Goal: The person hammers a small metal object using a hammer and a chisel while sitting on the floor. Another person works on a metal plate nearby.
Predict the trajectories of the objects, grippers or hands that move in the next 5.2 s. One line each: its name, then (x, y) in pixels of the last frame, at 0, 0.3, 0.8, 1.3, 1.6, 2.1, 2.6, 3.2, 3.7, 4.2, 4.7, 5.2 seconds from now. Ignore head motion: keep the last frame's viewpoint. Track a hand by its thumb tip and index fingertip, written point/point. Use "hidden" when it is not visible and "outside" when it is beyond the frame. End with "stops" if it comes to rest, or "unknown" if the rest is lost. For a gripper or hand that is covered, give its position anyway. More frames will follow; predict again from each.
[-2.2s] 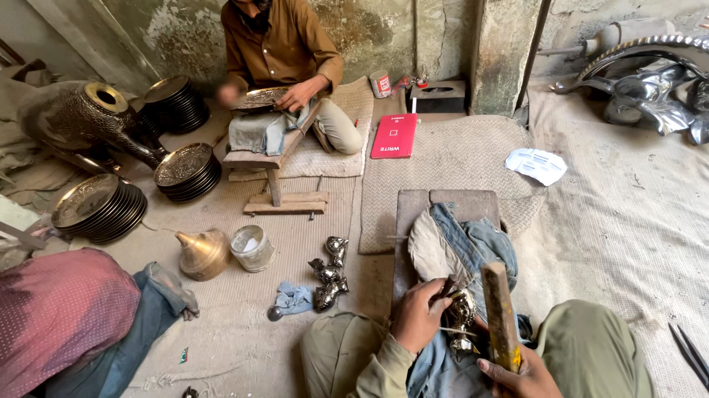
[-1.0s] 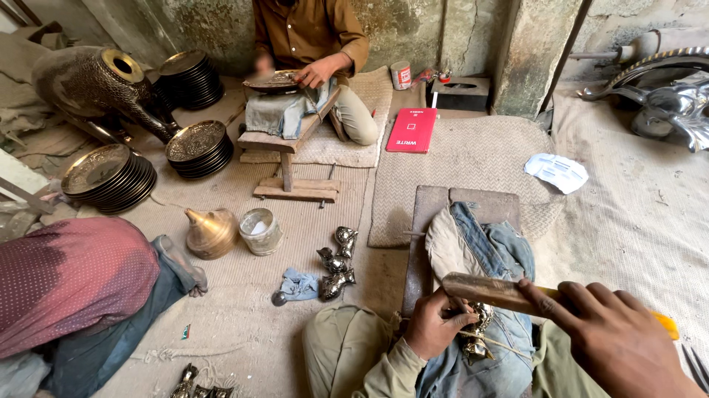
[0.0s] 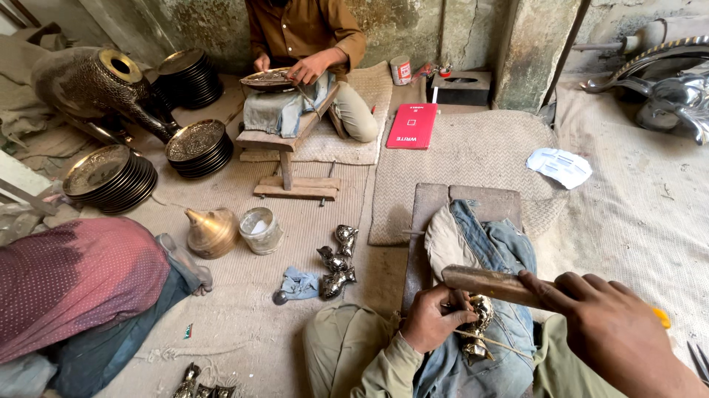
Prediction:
wooden striking stick with yellow handle: (541, 294) (540, 289) (536, 279) (533, 283) (543, 290) (540, 294) (543, 283) (540, 293) (537, 274) (544, 292) (554, 304) (478, 344)
small metal chisel: (461, 301) (461, 302) (462, 295) (463, 300) (465, 297) (466, 306) (464, 292) (465, 301) (462, 294) (459, 298) (444, 282) (469, 290)
left hand: (476, 317)/(465, 308) (476, 315)/(466, 303) (478, 315)/(467, 304) (476, 315)/(466, 307) (476, 314)/(471, 304) (476, 319)/(469, 309) (477, 315)/(472, 303) (474, 315)/(468, 308) (475, 315)/(469, 302) (475, 314)/(468, 300) (456, 290)/(448, 276) (455, 304)/(476, 296)
right hand: (577, 312)/(526, 271) (580, 306)/(528, 265) (568, 302)/(529, 252) (569, 308)/(527, 259) (581, 308)/(532, 266) (567, 310)/(523, 271) (578, 306)/(535, 263) (577, 310)/(528, 271) (566, 293)/(533, 254) (578, 312)/(535, 264) (550, 342)/(556, 324) (471, 367)/(486, 353)

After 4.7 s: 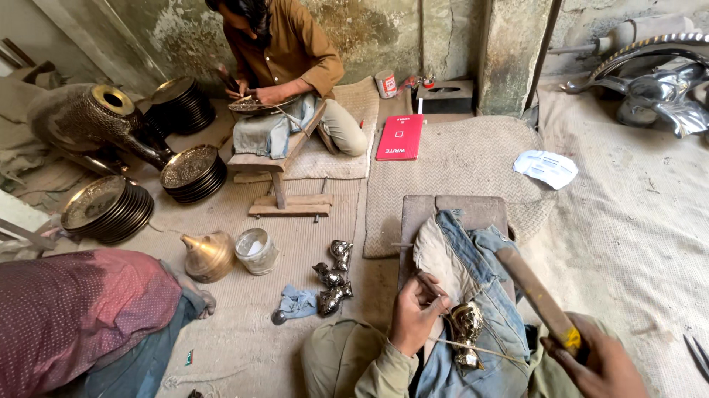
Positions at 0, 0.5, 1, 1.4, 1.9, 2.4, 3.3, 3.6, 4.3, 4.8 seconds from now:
wooden striking stick with yellow handle: (545, 305) (475, 349) (493, 321) (503, 332) (521, 341) (508, 272) (510, 272) (515, 259) (509, 263) (509, 276)
small metal chisel: (434, 290) (458, 297) (465, 299) (461, 292) (455, 289) stops
left hand: (446, 298)/(438, 284) (445, 312)/(466, 302) (463, 310)/(464, 296) (462, 303)/(460, 288) (466, 305)/(458, 291) (470, 300)/(464, 283) (470, 299)/(465, 283) (471, 302)/(465, 284) (468, 303)/(462, 290) (467, 302)/(461, 290)
right hand: (543, 344)/(548, 325) (469, 373)/(484, 357) (476, 363)/(496, 344) (492, 364)/(508, 353) (486, 343)/(498, 335) (526, 291)/(526, 275) (540, 280)/(524, 262) (528, 274)/(534, 265) (529, 280)/(525, 263) (535, 285)/(521, 270)

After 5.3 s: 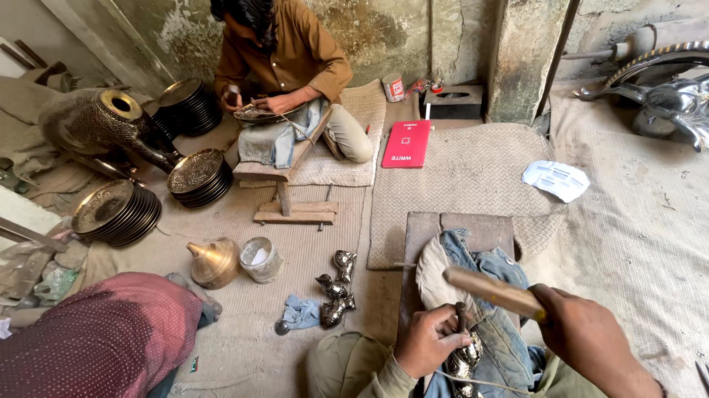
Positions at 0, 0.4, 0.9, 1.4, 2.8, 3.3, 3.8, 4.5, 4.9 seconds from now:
wooden striking stick with yellow handle: (518, 302) (515, 304) (513, 313) (516, 312) (514, 306) (514, 313) (515, 320) (514, 313) (515, 321)
small metal chisel: (461, 318) (460, 318) (460, 324) (458, 322) (452, 324) (453, 326) stops
left hand: (469, 337)/(468, 319) (467, 337)/(467, 322) (469, 338)/(465, 327) (467, 342)/(464, 328) (463, 341)/(461, 329) stops
right hand: (539, 317)/(531, 293) (537, 320)/(529, 296) (544, 324)/(526, 299) (547, 328)/(534, 306) (537, 327)/(530, 300) (536, 328)/(523, 299) (538, 326)/(514, 303) (534, 330)/(523, 299) (542, 329)/(523, 307)

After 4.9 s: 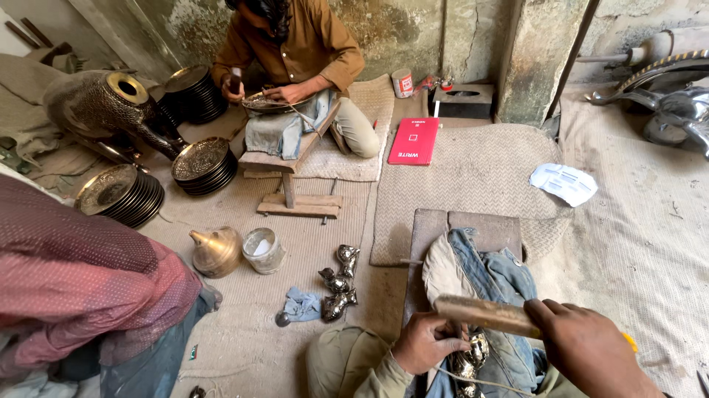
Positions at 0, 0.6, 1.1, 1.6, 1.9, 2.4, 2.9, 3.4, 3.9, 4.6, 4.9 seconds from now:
wooden striking stick with yellow handle: (521, 323) (522, 324) (519, 316) (525, 306) (522, 326) (520, 323) (515, 323) (525, 334) (527, 338) (508, 349) (529, 352)
left hand: (467, 344)/(463, 333) (466, 347)/(467, 321) (465, 344)/(462, 333) (466, 343)/(462, 336) (465, 347)/(467, 328) (464, 347)/(465, 327) (466, 345)/(467, 324) (467, 351)/(469, 326) (466, 349)/(469, 326) (456, 345)/(458, 328) (478, 356)/(473, 344)
right hand: (548, 332)/(529, 309) (543, 332)/(522, 306) (539, 338)/(524, 298) (532, 326)/(531, 301) (544, 333)/(526, 310) (544, 339)/(525, 305) (538, 341)/(524, 311) (542, 346)/(527, 309) (542, 354)/(537, 314) (489, 391)/(493, 361) outside/(536, 364)

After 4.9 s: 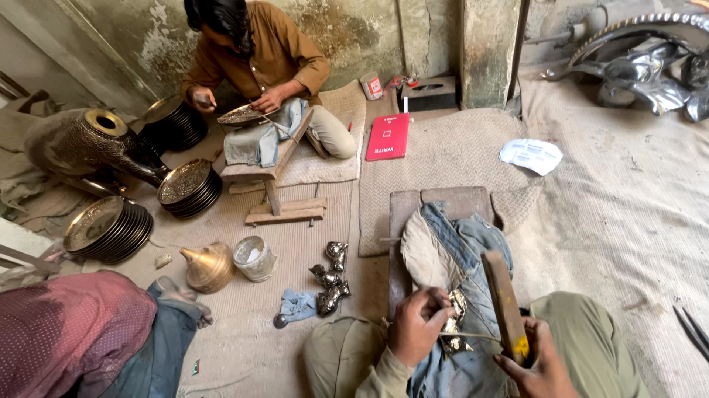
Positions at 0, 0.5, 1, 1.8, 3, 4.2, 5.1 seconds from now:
wooden striking stick with yellow handle: (506, 310) (507, 310) (499, 315) (505, 307) (493, 313) (495, 298) (489, 301)
small metal chisel: (433, 301) (452, 303) (452, 307) (449, 303) (448, 307) (444, 301) (444, 301)
right hand: (497, 355)/(515, 319) (531, 349)/(532, 313) (530, 360)/(524, 328) (535, 346)/(543, 326) (520, 352)/(525, 328) (534, 337)/(540, 316) (528, 342)/(528, 318)

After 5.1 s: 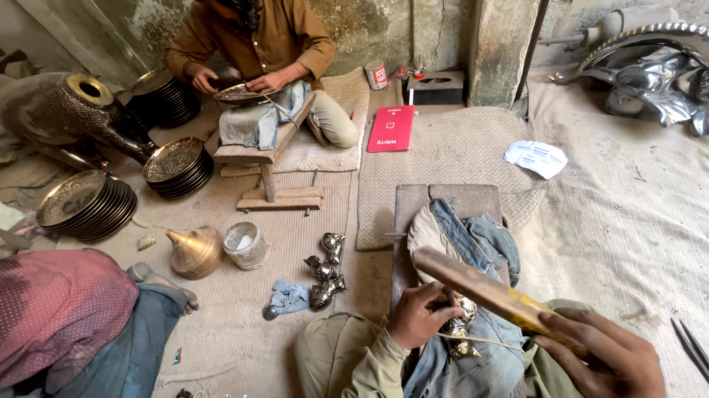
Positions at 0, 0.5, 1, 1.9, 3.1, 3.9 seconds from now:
wooden striking stick with yellow handle: (501, 301) (500, 303) (500, 303) (495, 324) (536, 277) (534, 275)
small metal chisel: (451, 298) (452, 298) (451, 300) hidden (465, 278) (467, 277)
left hand: (462, 311)/(456, 299) (462, 313)/(457, 298) (463, 312)/(456, 300) (457, 314)/(458, 300) (474, 297)/(466, 274) (474, 296)/(467, 270)
right hand: (540, 345)/(542, 320) (536, 354)/(538, 324) (534, 351)/(536, 326) (529, 369)/(528, 341) (558, 290)/(552, 264) (559, 291)/(548, 264)

